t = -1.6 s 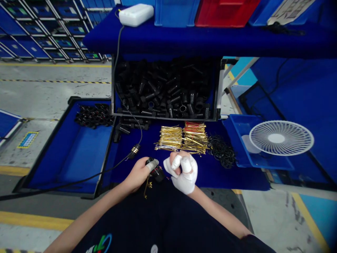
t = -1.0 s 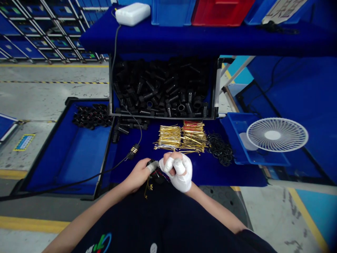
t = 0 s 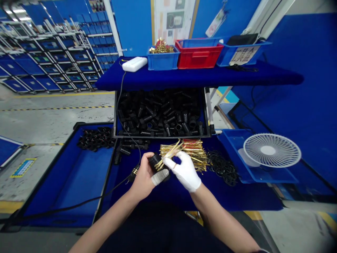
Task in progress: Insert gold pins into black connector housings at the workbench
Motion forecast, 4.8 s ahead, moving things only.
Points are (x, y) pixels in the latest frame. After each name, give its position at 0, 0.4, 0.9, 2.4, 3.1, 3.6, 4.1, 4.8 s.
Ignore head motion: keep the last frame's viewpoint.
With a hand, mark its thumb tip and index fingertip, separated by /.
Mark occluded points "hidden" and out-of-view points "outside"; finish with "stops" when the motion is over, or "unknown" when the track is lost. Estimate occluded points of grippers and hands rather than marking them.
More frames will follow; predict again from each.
black connector housing with gold pins: (158, 166) (153, 169) (143, 151) (152, 172) (177, 179) (191, 170) (210, 170) (206, 166)
black rubber ring: hidden hidden hidden hidden hidden (246, 162) (224, 178) (217, 174)
left hand: (166, 172)/(156, 158) (150, 159)/(148, 156) unknown
right hand: (164, 158)/(165, 159) (160, 156)/(159, 158) (161, 150)/(152, 157) (185, 179)/(182, 177) (217, 155)/(213, 154) (242, 161)/(242, 159) (227, 181)/(233, 180) (223, 176)/(229, 177)

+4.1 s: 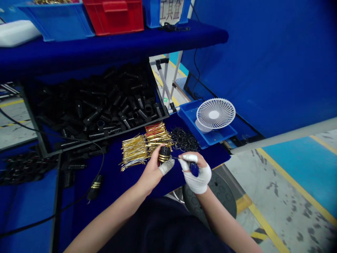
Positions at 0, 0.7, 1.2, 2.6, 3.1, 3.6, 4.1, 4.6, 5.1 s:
black connector housing with gold pins: (164, 155) (159, 154) (164, 156) (160, 148) (160, 151) (156, 164) (148, 155) (148, 145) (153, 147)
black rubber ring: (176, 159) (169, 158) (165, 154) (169, 150) (164, 152) (157, 159) hidden hidden hidden
black rubber ring: hidden hidden hidden hidden hidden hidden hidden (159, 138) (158, 146)
left hand: (173, 161)/(166, 145) (167, 161)/(162, 143) (166, 158)/(166, 143) (167, 153)/(159, 140) (165, 155)/(160, 140) (154, 149)/(168, 154) (142, 145)/(157, 147) (154, 147)/(148, 139) (158, 152)/(153, 138)
right hand: (180, 160)/(183, 158) (175, 158)/(178, 158) (165, 159)/(166, 145) (178, 150)/(177, 146) (169, 155)/(168, 150) (156, 167)/(154, 156) (172, 127)/(172, 126) (165, 137)/(162, 134) (161, 153)/(161, 145)

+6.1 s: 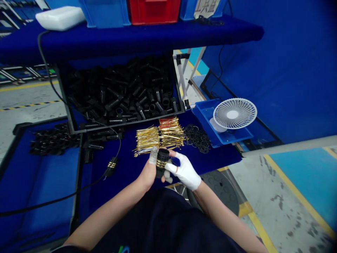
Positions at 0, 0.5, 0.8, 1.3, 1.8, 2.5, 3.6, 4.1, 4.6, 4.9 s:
black connector housing with gold pins: (162, 162) (133, 176) (125, 180) (121, 166) (118, 168) stops
black connector housing: (95, 146) (95, 146) (95, 146) (95, 146) (93, 147) (123, 164) (126, 196) (129, 212) (149, 184) (177, 181)
gold pin with white wire: hidden hidden hidden hidden (137, 130) (126, 156) (121, 197) (139, 221) (156, 210) (165, 204)
left hand: (159, 151)/(167, 151) (129, 161)/(139, 174) (117, 167)/(132, 174) (121, 167)/(118, 158) (92, 161)/(87, 151) (110, 153)/(124, 160) (118, 178)/(131, 185) (132, 196)/(141, 211) (157, 180)/(160, 161) (180, 175)/(177, 175)
right hand: (163, 164)/(162, 158) (160, 158)/(158, 158) (158, 161)/(156, 160) (149, 145)/(147, 143) (142, 131)/(141, 129) (126, 166)/(129, 165) (116, 192)/(117, 186) (122, 224)/(127, 211) (157, 191)/(163, 189) (186, 170)/(187, 172)

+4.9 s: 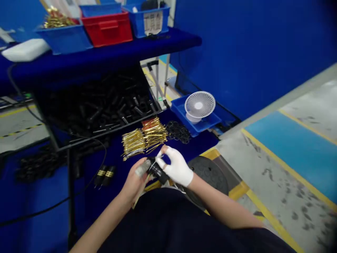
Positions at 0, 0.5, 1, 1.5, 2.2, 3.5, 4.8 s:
black connector housing: (157, 171) (153, 165) (143, 159) (143, 155) (127, 161) (126, 161) (136, 164)
gold pin with white wire: (142, 188) (140, 187) (138, 175) (137, 175) (125, 160) (136, 153) (131, 178)
gold pin with dark wire: hidden hidden hidden hidden (147, 139) (137, 148) (130, 178)
left hand: (151, 162)/(152, 165) (150, 159)/(152, 160) (146, 156)/(145, 160) (142, 155)/(142, 160) (119, 151)/(131, 157) (124, 151)/(132, 153) (139, 158)/(140, 159)
right hand: (158, 158)/(159, 159) (158, 164)/(159, 166) (164, 138)/(157, 149) (150, 143)/(145, 151) (147, 140)/(147, 140) (145, 148)/(145, 148) (158, 144)/(155, 155)

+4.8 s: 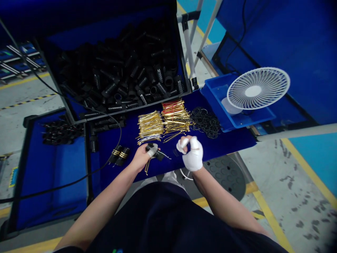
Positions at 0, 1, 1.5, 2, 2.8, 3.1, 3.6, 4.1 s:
black connector housing: (155, 153) (159, 152) (143, 148) (149, 148) (153, 153) (153, 154) (158, 155) (159, 162)
gold pin with white wire: (148, 166) (145, 155) (149, 140) (157, 142) (172, 145) (174, 146) (175, 156) (148, 189)
gold pin with dark wire: (146, 165) (144, 153) (149, 138) (155, 139) (169, 140) (170, 142) (172, 143) (146, 187)
gold pin with red wire: hidden (174, 110) (178, 111) (159, 140) (167, 138) (168, 140) (167, 143) (148, 182)
left hand: (158, 147)/(159, 146) (153, 141)/(157, 142) (136, 136)/(145, 138) (148, 139)/(153, 134) (154, 148)/(154, 140) (155, 152)/(152, 142) (154, 152)/(157, 142) (160, 160)/(159, 154)
right hand: (189, 137)/(182, 149) (176, 117)/(173, 116) (186, 105)/(187, 105) (157, 148)/(161, 149) (158, 151)/(159, 150) (161, 153)/(163, 153) (164, 148)/(167, 148) (165, 151)/(167, 154)

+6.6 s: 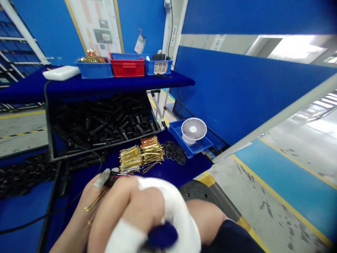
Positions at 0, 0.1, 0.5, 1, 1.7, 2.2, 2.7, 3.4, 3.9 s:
black connector housing: (115, 179) (114, 174) (122, 166) (119, 159) (121, 171) (106, 159) (117, 154) (116, 169) (144, 169)
gold pin with white wire: hidden hidden (103, 205) (136, 146) (132, 160) (129, 143) (123, 150) (114, 164) (144, 167)
gold pin with dark wire: hidden hidden (101, 197) (133, 144) (130, 158) (127, 141) (121, 148) (114, 162) (143, 165)
gold pin with red wire: (96, 201) (96, 196) (100, 195) (131, 143) (128, 157) (123, 139) (119, 146) (114, 160) (143, 163)
left hand: (112, 169)/(114, 170) (109, 164)/(111, 163) (99, 154)/(114, 159) (124, 164)/(114, 154) (128, 174)/(118, 163) (106, 148)/(105, 143) (111, 143)/(114, 141) (113, 152)/(117, 157) (144, 159)/(148, 159)

